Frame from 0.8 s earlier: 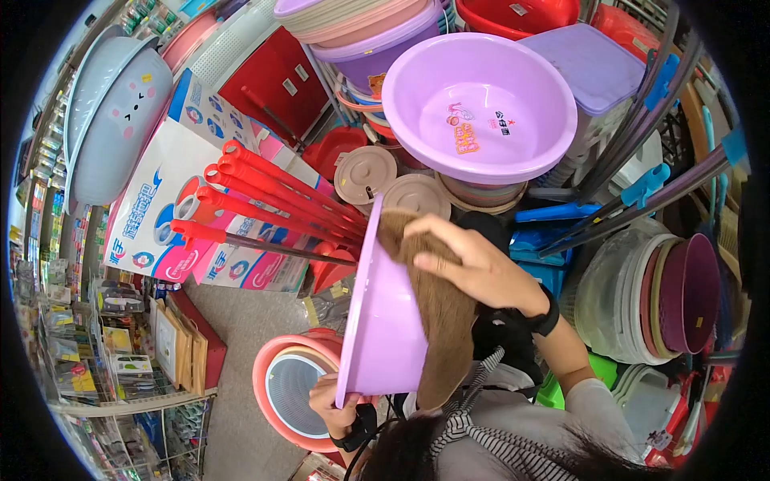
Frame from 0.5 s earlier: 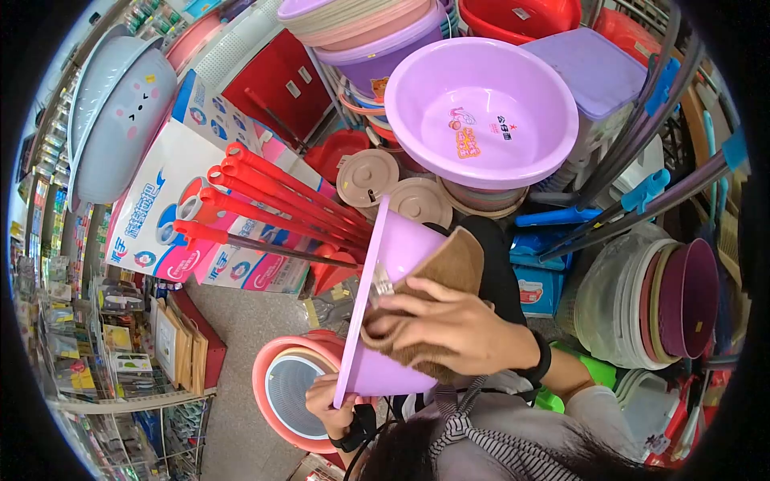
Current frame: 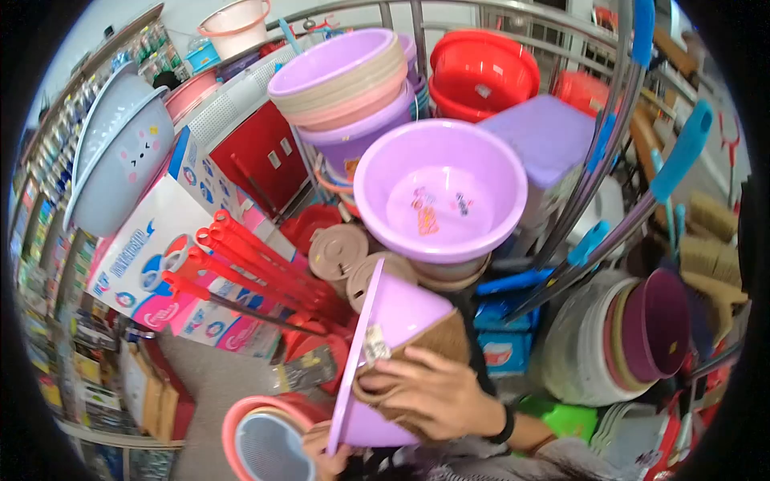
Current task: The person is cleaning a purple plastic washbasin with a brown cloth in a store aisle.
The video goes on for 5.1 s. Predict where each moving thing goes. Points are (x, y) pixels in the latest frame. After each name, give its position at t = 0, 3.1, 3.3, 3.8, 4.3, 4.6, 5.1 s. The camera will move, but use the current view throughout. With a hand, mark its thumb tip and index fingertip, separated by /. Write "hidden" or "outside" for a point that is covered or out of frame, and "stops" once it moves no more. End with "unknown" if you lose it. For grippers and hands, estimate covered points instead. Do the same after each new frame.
purple plastic washbasin: (387, 351) (382, 340) (379, 339) (384, 310) (385, 311) (385, 322) (376, 345)
brown cloth: (419, 373) (404, 376) (407, 374) (400, 360) (396, 350) (402, 379) (419, 403)
left hand: (361, 433)/(355, 433) (337, 423)/(332, 406) (349, 419)/(342, 405) (378, 419)/(362, 413) (358, 404)/(350, 394) (354, 412)/(349, 398) (348, 415)/(336, 389)
right hand: (401, 404)/(394, 390) (379, 436)/(374, 429) (395, 424)/(382, 413) (381, 406)/(359, 394) (386, 374)/(379, 352) (390, 419)/(378, 406) (423, 450)/(400, 446)

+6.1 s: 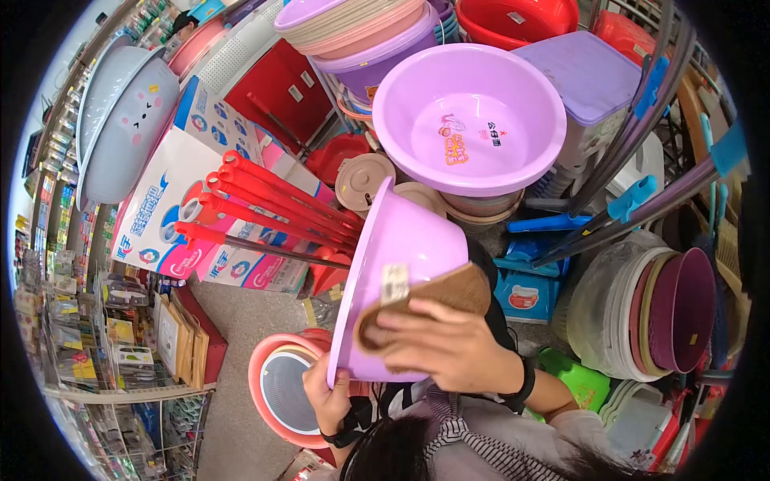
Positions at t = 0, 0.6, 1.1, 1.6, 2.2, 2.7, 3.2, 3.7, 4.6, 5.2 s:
purple plastic washbasin: (397, 277) (375, 292) (387, 307) (371, 303) (364, 324) (360, 315) (366, 323) (371, 312) (404, 328) (402, 339)
brown cloth: (427, 307) (407, 329) (432, 313) (419, 307) (419, 314) (415, 290) (428, 286) (465, 275) (458, 251) (444, 279)
left hand: (354, 366)/(347, 351) (321, 365)/(312, 349) (335, 376)/(324, 368) (316, 362)/(315, 360) (303, 359)/(303, 356) (294, 349)/(297, 340) (283, 374)/(294, 372) (278, 371)/(287, 350) (299, 371)/(307, 364) (305, 377)/(316, 372)
right hand: (408, 355)/(394, 344) (379, 397)/(352, 378) (409, 308)/(403, 283) (402, 290)/(395, 264) (402, 305)/(393, 280) (404, 304)/(400, 283) (431, 297)/(425, 278) (471, 271)/(468, 253) (457, 271)/(451, 251) (442, 321)/(434, 307)

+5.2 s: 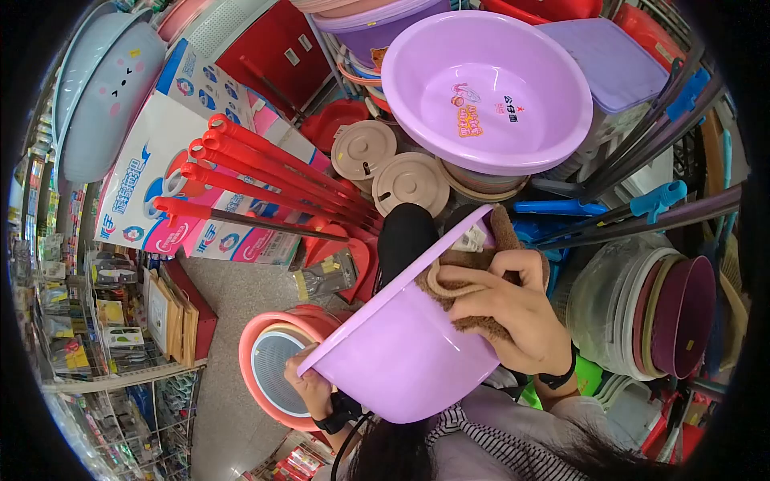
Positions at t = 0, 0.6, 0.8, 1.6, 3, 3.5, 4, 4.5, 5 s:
purple plastic washbasin: (407, 327) (406, 330) (409, 327) (411, 332) (411, 318) (404, 317) (384, 294) (375, 290) (370, 286)
brown cloth: (472, 274) (466, 271) (484, 246) (473, 263) (512, 247) (464, 273) (481, 248) (459, 256) (446, 261)
left hand: (301, 370)/(312, 361) (301, 365)/(312, 355) (301, 365)/(311, 354) (307, 370)/(317, 360) (292, 360)/(308, 345) (292, 361)/(305, 360) (280, 348)/(297, 331) (280, 340)/(294, 320) (290, 328)/(302, 315)
right hand: (467, 322)/(460, 307) (455, 328)/(450, 312) (474, 289)/(473, 266) (470, 317)/(465, 300) (507, 270)/(508, 250) (459, 353)/(441, 338) (482, 276)/(476, 262) (459, 291)/(450, 277) (427, 304)/(417, 288)

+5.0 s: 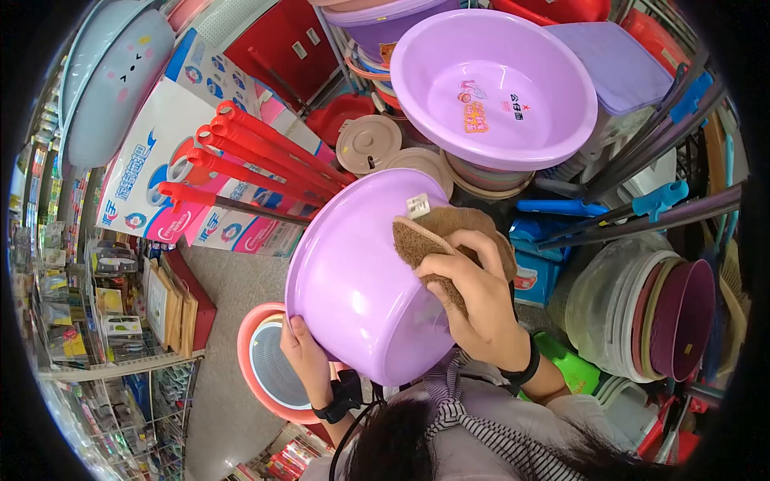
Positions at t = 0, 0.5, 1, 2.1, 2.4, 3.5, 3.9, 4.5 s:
purple plastic washbasin: (373, 277) (371, 276) (376, 289) (386, 298) (384, 303) (367, 270) (352, 275) (327, 294)
brown cloth: (451, 250) (448, 267) (509, 241) (451, 259) (451, 259) (473, 240) (479, 263) (459, 270)
left hand: (291, 316)/(304, 305) (295, 314)/(306, 303) (284, 319)/(306, 313) (301, 328)/(320, 324) (296, 341)/(317, 336) (290, 327)/(289, 311) (309, 337)/(308, 329) (324, 331)/(323, 326)
right hand: (431, 292)/(422, 276) (414, 349)/(410, 342) (563, 223)/(547, 206) (430, 259)/(422, 229) (442, 251)/(422, 233) (480, 217)/(456, 196) (471, 242)/(450, 223) (507, 315)/(449, 251)

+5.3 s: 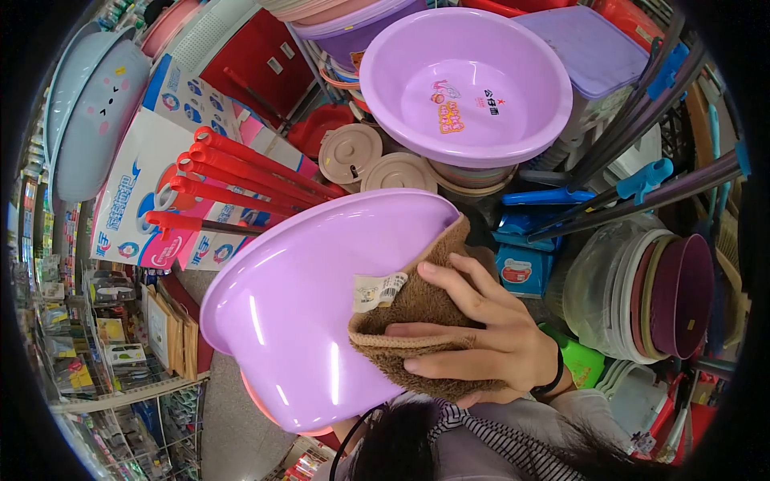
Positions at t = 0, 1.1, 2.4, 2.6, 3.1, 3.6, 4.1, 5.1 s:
purple plastic washbasin: (331, 307) (357, 281) (350, 276) (350, 277) (355, 274) stops
brown cloth: (427, 322) (451, 269) (437, 262) (424, 273) (409, 261) (422, 243) (421, 243) (456, 263)
left hand: (326, 342)/(325, 338) (321, 336)/(328, 330) (292, 348)/(289, 318) (293, 345)/(293, 317) (311, 356)/(297, 320) (313, 353)/(300, 320) (312, 352)/(297, 318) (294, 344)/(292, 319)
right hand: (452, 422)/(407, 363) (433, 271)/(436, 235) (422, 286)/(405, 261) (397, 309)/(381, 284) (387, 311)/(366, 287) (404, 271)/(384, 244) (400, 274)/(378, 251) (439, 300)/(432, 281)

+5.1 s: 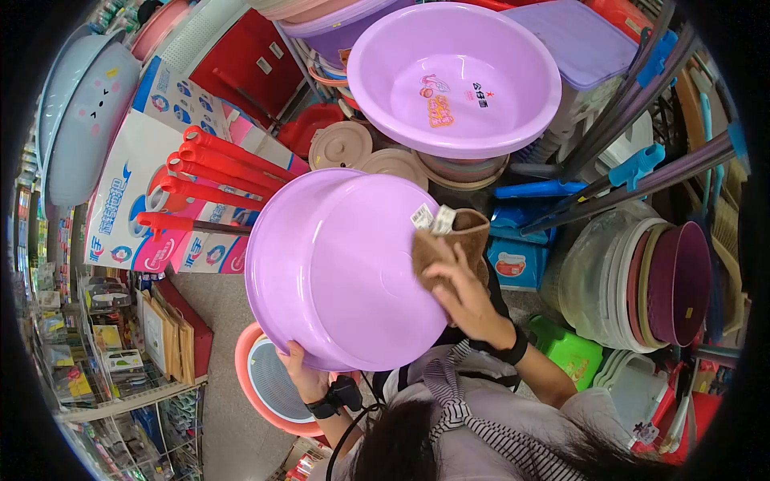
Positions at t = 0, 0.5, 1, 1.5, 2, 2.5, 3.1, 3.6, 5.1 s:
brown cloth: (449, 255) (410, 285) (435, 293) (443, 264) (415, 301) (402, 283) (405, 280) (427, 245) (378, 308)
left hand: (289, 342)/(286, 317) (297, 342)/(292, 314) (280, 334)/(282, 311) (280, 333)/(284, 313) (279, 327)/(283, 305) (306, 340)/(296, 307) (318, 347)/(307, 313) (295, 341)/(292, 316) (287, 336)/(285, 312)
right hand: (433, 293)/(425, 274) (377, 358)/(356, 345) (423, 358)/(406, 349) (431, 285)/(421, 268) (390, 384)/(362, 382) (384, 343)/(356, 330) (405, 341)/(377, 334) (403, 196)/(392, 179) (360, 339)/(323, 322)

